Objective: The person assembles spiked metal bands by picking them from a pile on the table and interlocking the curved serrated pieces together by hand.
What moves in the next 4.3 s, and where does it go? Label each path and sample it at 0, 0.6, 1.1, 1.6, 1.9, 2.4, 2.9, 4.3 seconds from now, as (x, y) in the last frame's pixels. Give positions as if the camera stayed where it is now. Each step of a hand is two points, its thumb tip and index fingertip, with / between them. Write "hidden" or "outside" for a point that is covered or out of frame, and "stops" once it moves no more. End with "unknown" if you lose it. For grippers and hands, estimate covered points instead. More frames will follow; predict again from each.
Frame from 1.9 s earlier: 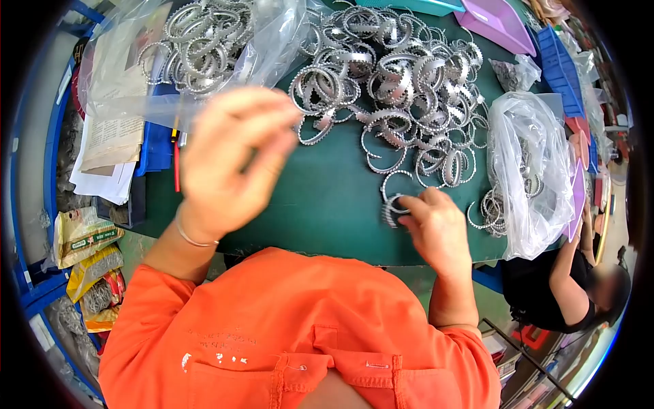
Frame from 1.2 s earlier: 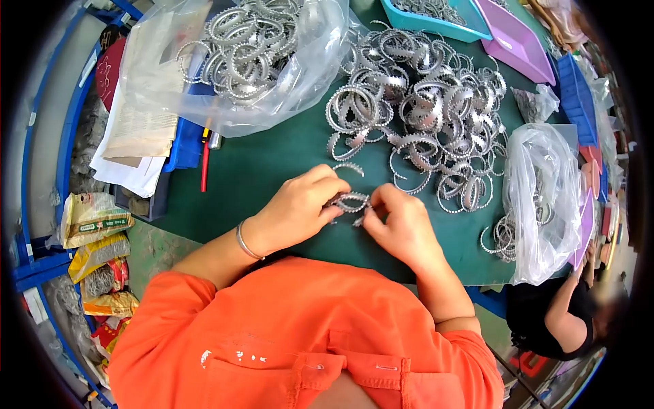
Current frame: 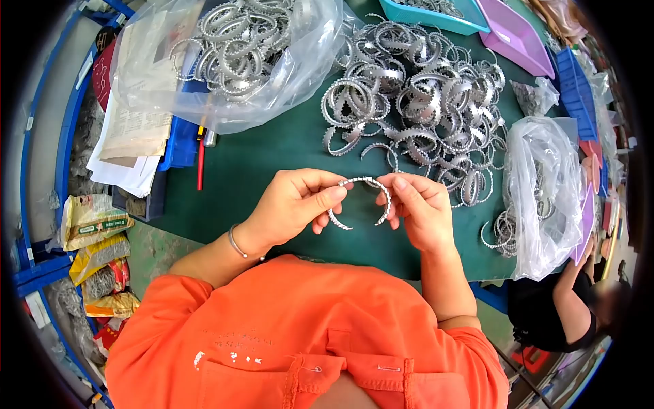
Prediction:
serrated silver metal band: (361, 199) (367, 196) (368, 195) (354, 184) (364, 192) (363, 192) (359, 198) (382, 215)
left hand: (340, 190)/(350, 188) (335, 186)/(351, 183) (333, 185)/(351, 183) (335, 192)/(343, 177) (334, 182)/(352, 183) (327, 175)/(351, 179) (328, 177)/(350, 177) (368, 243)/(366, 217)
right hand: (395, 181)/(382, 178) (399, 186)/(385, 180) (405, 180)/(385, 179) (361, 208)/(362, 192) (404, 184)/(385, 191) (399, 185)/(385, 197) (395, 190)/(372, 193) (384, 209)/(386, 198)

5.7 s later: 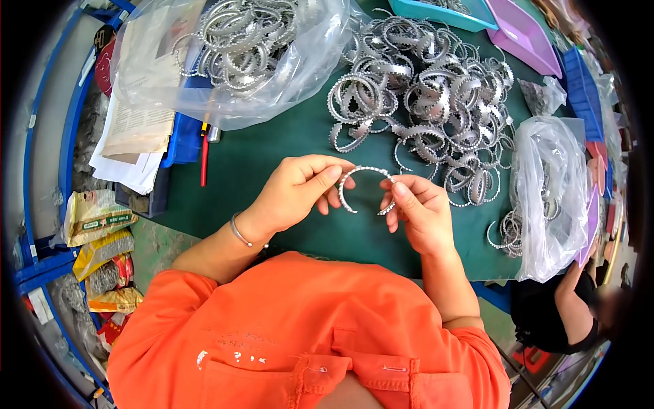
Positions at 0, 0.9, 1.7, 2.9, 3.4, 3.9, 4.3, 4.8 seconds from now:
serrated silver metal band: (367, 189) (374, 184) (374, 190) (379, 197) (323, 97) hidden hidden hidden
serrated silver metal band: hidden hidden hidden hidden hidden (440, 137) (376, 157) (373, 185)
serrated silver metal band: hidden hidden hidden hidden hidden (426, 159) (349, 237) (349, 237)
left hand: (338, 168)/(352, 168) (342, 181)/(354, 173) (339, 188)/(351, 165) (342, 198)/(353, 174) (317, 153)/(317, 126) (331, 162)/(335, 144) (360, 201)/(362, 157) (347, 183)/(353, 180)
right hand: (396, 184)/(382, 186) (401, 194)/(395, 181) (405, 195)/(398, 177) (402, 211)/(418, 188) (416, 186)/(424, 172) (464, 138)/(467, 122) (390, 171)/(387, 154) (428, 162)/(406, 163)

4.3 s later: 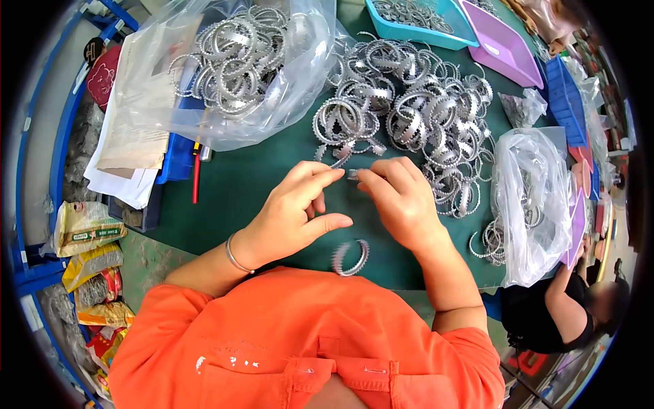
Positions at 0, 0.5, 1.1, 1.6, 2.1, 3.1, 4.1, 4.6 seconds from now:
serrated silver metal band: (358, 176) (355, 203) (352, 210) (355, 212) (343, 200) (354, 202) (361, 207) (364, 216)
left hand: (343, 218)/(344, 176) (331, 201)/(336, 198) (322, 192)/(337, 201) (325, 197)/(340, 201) (337, 206)/(343, 210) (324, 195)/(336, 191) (325, 204)/(332, 186) (327, 212)/(333, 189)
right hand: (371, 189)/(367, 173) (407, 180)/(386, 180) (379, 204)/(371, 195) (383, 206)/(374, 195) (353, 217)/(351, 214) (390, 196)/(369, 208) (391, 208)/(384, 185) (380, 235)/(393, 203)

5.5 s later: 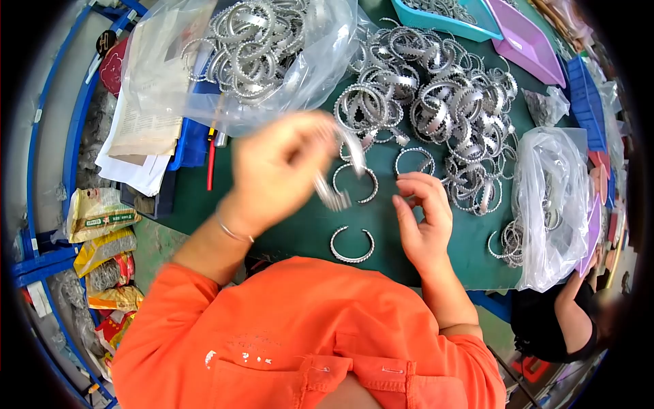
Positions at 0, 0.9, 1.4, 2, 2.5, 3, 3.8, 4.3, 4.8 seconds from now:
serrated silver metal band: (356, 183) (361, 192) (373, 192) (377, 197) (371, 199) (382, 195) (383, 194) (379, 196) (376, 193)
left hand: (324, 140)/(325, 122) (346, 185)/(355, 175) (349, 191)/(358, 174) (344, 186)/(359, 178) (346, 196)/(360, 187) (347, 182)/(357, 169) (348, 188)/(362, 178) (347, 188)/(361, 178) (343, 189)/(356, 178)
right hand: (398, 197)/(404, 186) (406, 186)/(393, 184) (402, 196)/(395, 186) (410, 194)/(398, 188) (400, 190)/(406, 177) (421, 191)/(398, 196) (416, 188)/(398, 194) (413, 189)/(392, 199) (404, 197)/(398, 184)

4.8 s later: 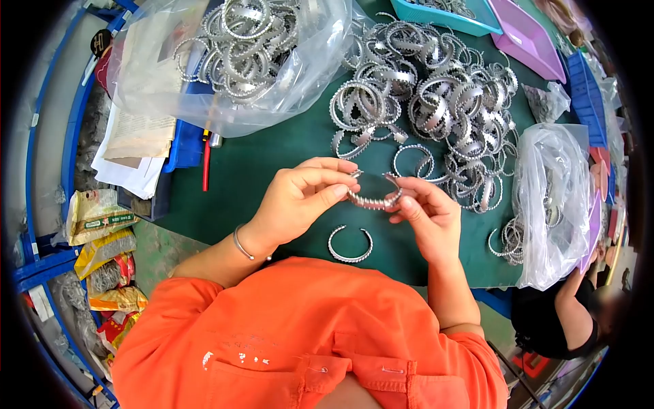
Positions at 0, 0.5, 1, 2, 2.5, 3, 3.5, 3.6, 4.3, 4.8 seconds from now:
serrated silver metal band: (374, 192) (384, 203) (378, 203) outside hidden hidden hidden hidden hidden hidden
serrated silver metal band: (349, 243) (349, 243) (349, 243) (358, 244) (376, 197) (362, 214) (375, 204) (374, 203) (367, 205) (376, 208)
left hand: (340, 189)/(353, 177) (348, 206)/(352, 195) (346, 197)/(348, 182) outside (336, 134)/(343, 107) (346, 201)/(357, 201) (341, 195)/(354, 190) (340, 194)/(355, 189) (351, 210)/(358, 200) (343, 191)/(356, 185)
right hand: (403, 197)/(397, 183) (406, 211)/(413, 199) (405, 218)/(416, 199) (372, 228)/(361, 219) (396, 196)/(390, 180) (402, 195)/(387, 192) (403, 197)/(391, 190) (404, 198)/(392, 191) (388, 208)/(390, 200) (414, 198)/(402, 207)

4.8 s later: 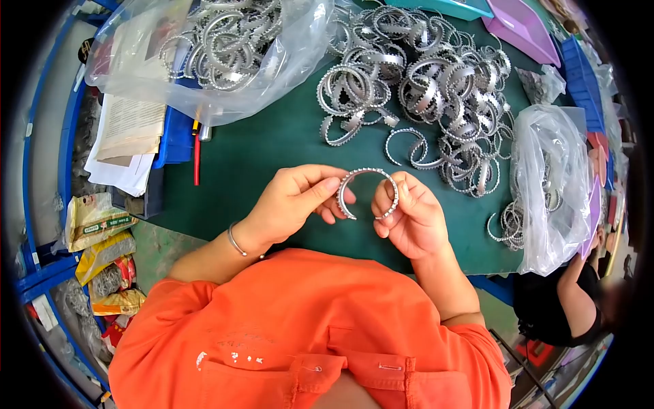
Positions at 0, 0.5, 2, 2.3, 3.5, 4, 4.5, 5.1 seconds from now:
serrated silver metal band: (406, 147) (406, 147) (406, 147) (406, 147) (406, 147) (405, 146) (368, 191) (361, 202)
left hand: (333, 177)/(346, 171) (330, 177)/(345, 176) (336, 196)/(337, 163) (336, 198)/(337, 170) (330, 153)/(334, 147) (355, 201)/(365, 187) (341, 193)/(350, 163) (341, 193)/(351, 179)
right hand: (406, 181)/(394, 191) (401, 178)/(391, 193) (393, 210)/(413, 169) (391, 214)/(409, 175) (431, 169)/(434, 166) (413, 161)/(421, 143) (392, 192)/(385, 194) (388, 186)/(375, 185)

